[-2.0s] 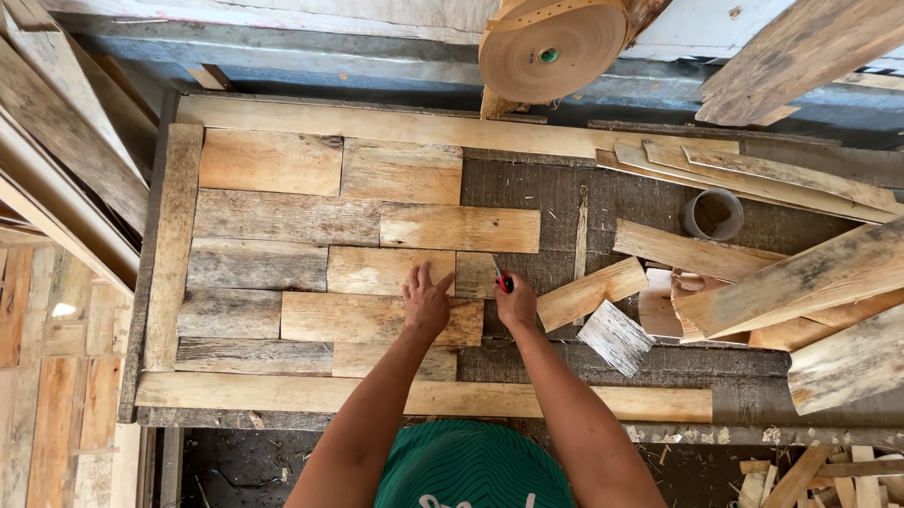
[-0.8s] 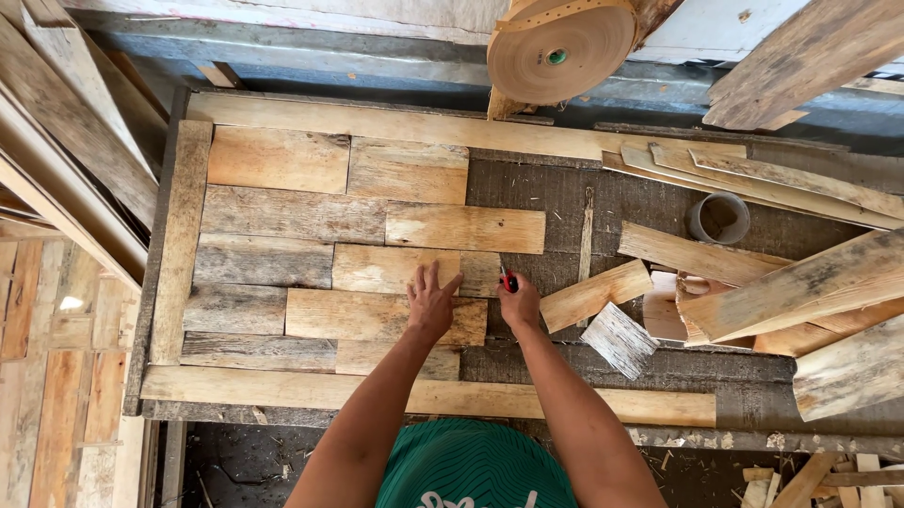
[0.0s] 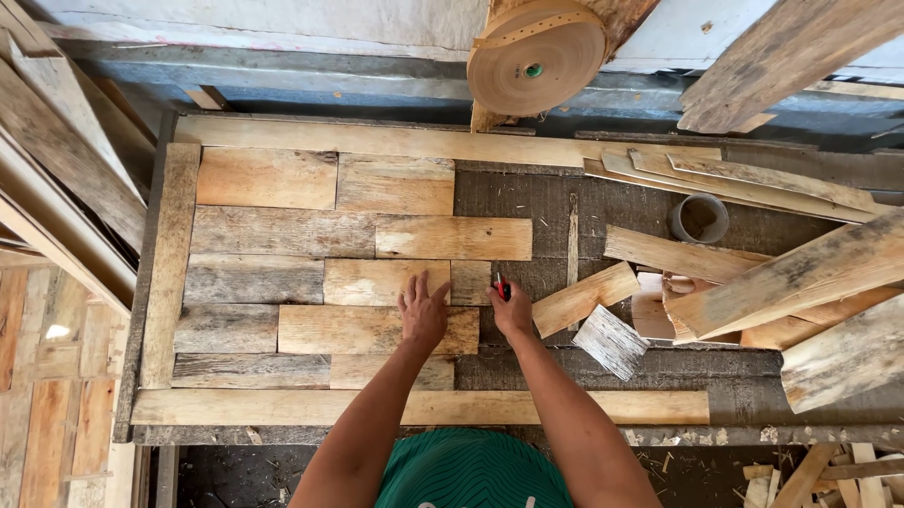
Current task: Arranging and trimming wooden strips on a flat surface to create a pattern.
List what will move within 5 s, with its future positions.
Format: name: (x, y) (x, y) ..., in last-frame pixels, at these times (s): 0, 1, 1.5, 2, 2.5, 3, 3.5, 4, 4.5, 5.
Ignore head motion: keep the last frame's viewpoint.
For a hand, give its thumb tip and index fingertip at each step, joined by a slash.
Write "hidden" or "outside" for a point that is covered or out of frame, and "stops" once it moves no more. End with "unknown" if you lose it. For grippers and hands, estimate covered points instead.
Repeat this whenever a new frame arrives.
red utility knife: (501, 288) (518, 341) (515, 346) (519, 342) (545, 339) (660, 378) (673, 375) (609, 339) (580, 347) (572, 330)
short gray weathered veneer piece: (610, 343) (610, 343) (610, 343) (610, 343) (610, 343) (595, 333) (604, 322) (561, 328) (540, 330) (523, 302)
left hand: (438, 305)/(450, 283) (480, 350)/(481, 339) (490, 377)/(499, 362) (487, 388)/(495, 363) (511, 362)/(505, 355) (545, 351)/(541, 343) (557, 345)/(551, 340) (560, 336)/(556, 342) (535, 334)/(530, 345) (509, 317)/(515, 312)
right hand: (488, 289)/(497, 284) (508, 334)/(521, 328) (510, 344)/(531, 328) (511, 340)/(528, 330) (537, 341)/(547, 333) (604, 368)/(627, 322) (616, 354)/(625, 344) (591, 329)/(593, 329) (563, 335)/(562, 335) (556, 320)/(554, 316)

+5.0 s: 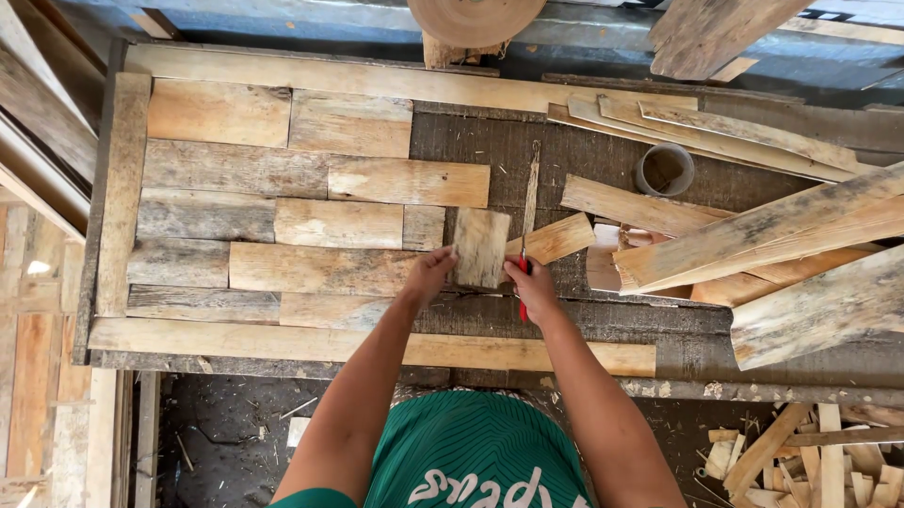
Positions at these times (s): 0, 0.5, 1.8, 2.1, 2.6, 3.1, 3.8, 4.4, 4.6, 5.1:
red utility knife: (523, 275) (494, 274) (491, 288) (484, 292) (479, 293) (483, 290) (477, 291) stops
short gray weathered veneer piece: (480, 248) (453, 248) (451, 299) (446, 304) stops
left hand: (457, 258)/(466, 254) (432, 261)/(431, 264) (391, 311)/(390, 291) (391, 311)/(390, 288) (392, 312)/(389, 286) (394, 309)/(389, 286) (403, 311)/(389, 286) stops
right hand: (507, 264)/(507, 261) (477, 268)/(480, 265) (475, 293)/(487, 284) (469, 297)/(482, 286) (463, 298)/(477, 285) (468, 295)/(478, 284) (463, 298)/(477, 282) stops

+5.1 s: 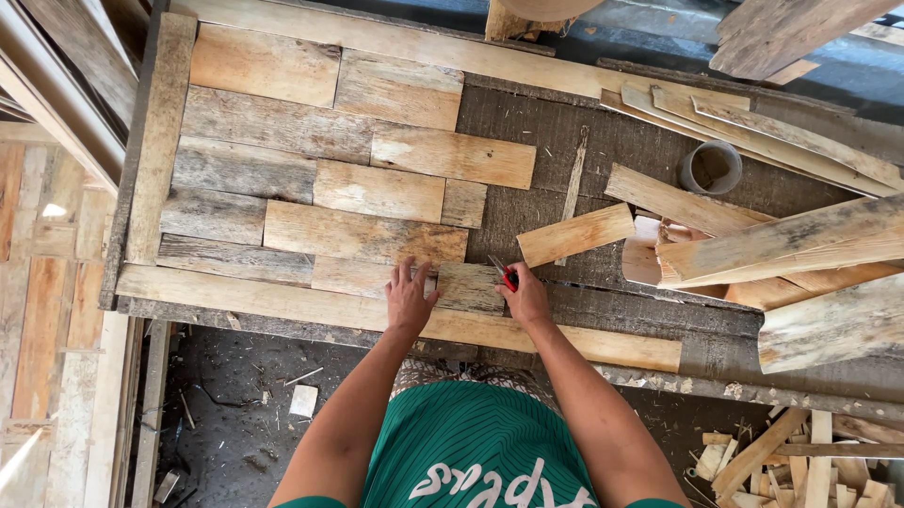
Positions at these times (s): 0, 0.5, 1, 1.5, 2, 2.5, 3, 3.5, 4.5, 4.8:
red utility knife: (508, 278) (507, 278) (502, 278) (499, 275) (467, 270) (471, 271) (474, 271) (490, 270) (465, 271) (472, 261)
short gray weathered veneer piece: (470, 288) (470, 288) (466, 287) (465, 287) (451, 287) (452, 288) (453, 287) (465, 287) stops
left hand: (439, 295)/(427, 262) (439, 294)/(428, 263) (428, 297)/(444, 276) stops
right hand: (494, 286)/(510, 271) (492, 286)/(509, 269) (489, 285)/(507, 268) (485, 277)/(497, 262) (457, 273)/(463, 252) (461, 276)/(463, 254) (464, 276)/(466, 256) (478, 278)/(484, 262) (472, 283)/(460, 262) (481, 269)/(473, 252)

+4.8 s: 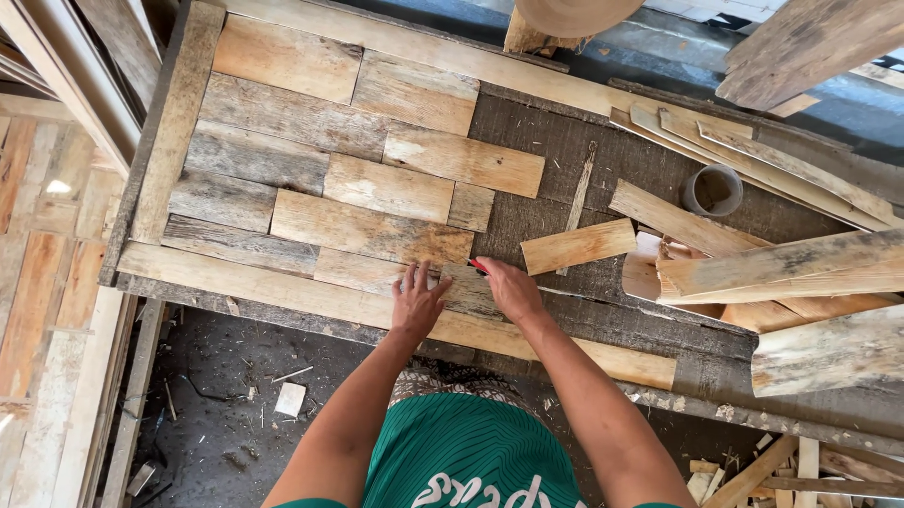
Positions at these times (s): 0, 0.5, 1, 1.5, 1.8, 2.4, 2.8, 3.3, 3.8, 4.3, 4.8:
red utility knife: (479, 267) (466, 279) (465, 279) (465, 278) (466, 278) (464, 276) (465, 275) (465, 276) (472, 280) (477, 281) (484, 282)
right hand: (487, 275)/(480, 258) (476, 283)/(463, 271) (476, 283)/(462, 271) (482, 284)/(462, 271) (480, 284)/(460, 272) (489, 284)/(460, 266) (487, 283)/(461, 268) (489, 285)/(463, 269) (492, 282)/(469, 270) (504, 288)/(478, 272) (511, 291)/(486, 274)

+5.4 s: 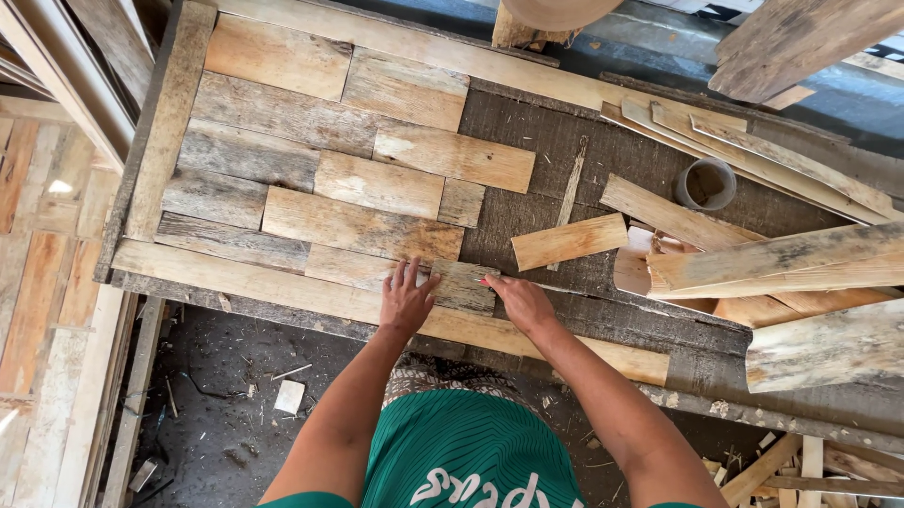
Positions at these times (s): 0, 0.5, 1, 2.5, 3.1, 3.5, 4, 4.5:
red utility knife: (487, 282) (497, 286) (505, 288) (455, 275) (452, 275) (448, 273) (456, 275) (467, 279)
right hand: (511, 290)/(488, 274) (523, 293)/(500, 276) (532, 296)/(507, 279) (466, 280)/(452, 267) (464, 281)/(449, 268) (469, 278)/(448, 267) (480, 282)/(457, 269) (493, 285)/(468, 271)

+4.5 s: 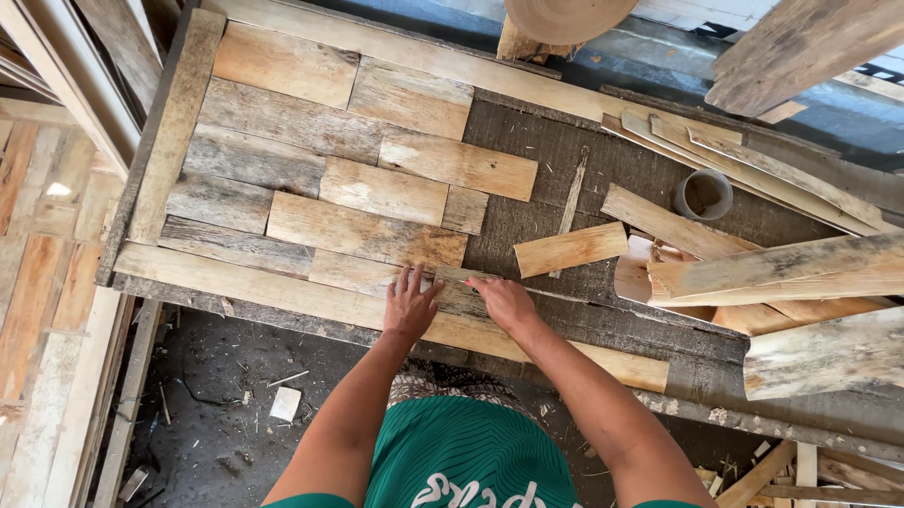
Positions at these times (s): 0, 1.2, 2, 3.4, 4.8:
red utility knife: (470, 284) (523, 292) (502, 265) (497, 289) (495, 283)
narrow gray veneer sliver: hidden (471, 274) (478, 261) (486, 251) (486, 251)
right hand: (496, 290)/(471, 276) (534, 301)/(524, 285) (497, 273)/(509, 270) (486, 305)/(500, 291) (493, 293)/(498, 280)

